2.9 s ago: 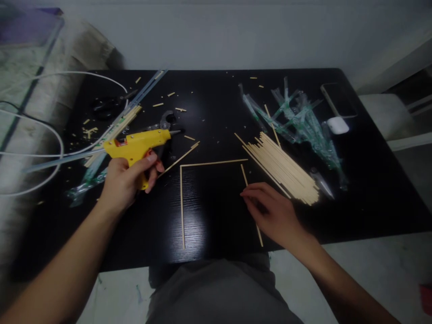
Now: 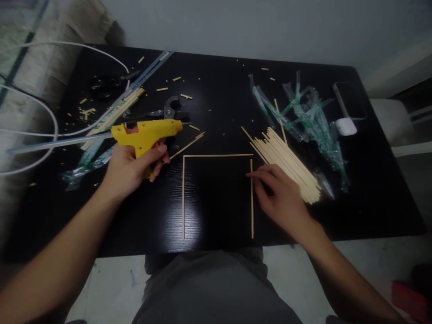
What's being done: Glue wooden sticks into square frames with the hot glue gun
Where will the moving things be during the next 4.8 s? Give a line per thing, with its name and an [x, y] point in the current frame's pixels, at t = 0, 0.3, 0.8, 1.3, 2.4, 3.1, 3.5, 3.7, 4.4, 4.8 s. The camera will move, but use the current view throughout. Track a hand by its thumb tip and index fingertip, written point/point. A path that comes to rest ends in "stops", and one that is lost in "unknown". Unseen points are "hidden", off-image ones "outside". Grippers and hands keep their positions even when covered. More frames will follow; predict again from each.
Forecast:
yellow hot glue gun: [144, 135] [144, 136] [145, 135] [148, 136] [150, 136] stops
thin wooden stick: [252, 198] [250, 203] [246, 214] [230, 229] [225, 237] stops
right hand: [256, 181]/[247, 178] [249, 204]/[241, 203] [252, 217]/[240, 218] [225, 231]/[220, 231] [206, 238]/[202, 241] [207, 238]/[203, 240] [206, 238]/[202, 240] [206, 238]/[202, 240] [206, 238]/[202, 241] [204, 241]/[201, 244]

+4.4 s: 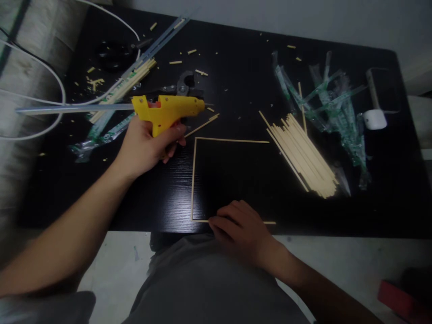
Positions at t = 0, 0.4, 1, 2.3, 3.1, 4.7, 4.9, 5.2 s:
yellow hot glue gun: [165, 111] [167, 111] [165, 110] [143, 215] [150, 216] hidden [152, 218] [145, 217]
left hand: [187, 130]/[178, 132] [187, 130]/[178, 133] [186, 129]/[179, 133] [143, 218]/[134, 224] [147, 219]/[142, 226] unknown

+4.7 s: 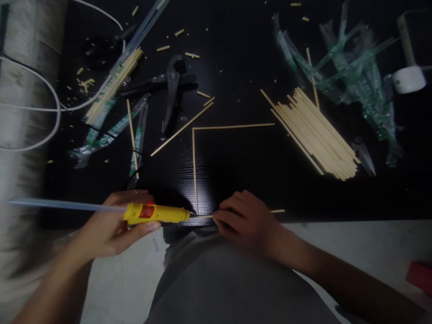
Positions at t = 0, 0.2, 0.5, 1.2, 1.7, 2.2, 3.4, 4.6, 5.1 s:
yellow hot glue gun: hidden [155, 214] [148, 214] [151, 93] [153, 99] stops

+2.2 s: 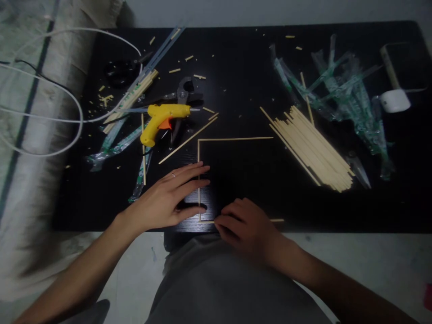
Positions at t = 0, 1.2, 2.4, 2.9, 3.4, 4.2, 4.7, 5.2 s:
left hand: [204, 209]/[212, 183] [204, 209]/[212, 183] [196, 211]/[204, 198] [197, 214]/[203, 202] [196, 214]/[203, 202] [205, 185]/[209, 150] [206, 188]/[209, 145] [207, 193]/[209, 146]

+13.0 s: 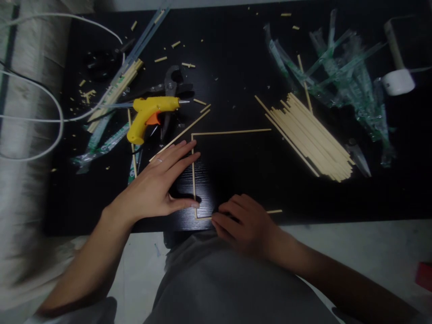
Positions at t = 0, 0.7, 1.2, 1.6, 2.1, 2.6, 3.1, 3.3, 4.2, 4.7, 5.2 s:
thin wooden stick: hidden hidden hidden hidden hidden [313, 130] [284, 162] [282, 165] [276, 172] [276, 171] [271, 169]
left hand: [200, 205]/[203, 154] [192, 208]/[198, 175] [192, 207]/[197, 175] [190, 204]/[193, 170] [185, 192]/[186, 165] [185, 190]/[186, 166] [184, 191]/[186, 167] [184, 190]/[187, 166] [185, 190]/[188, 170] stops
right hand: [217, 220]/[214, 221] [201, 219]/[200, 212] [200, 218]/[198, 213] [224, 197]/[224, 192] [292, 145]/[288, 140] [313, 135]/[303, 130] [278, 156]/[277, 157] [276, 160]/[275, 159] [282, 175]/[269, 174] stops

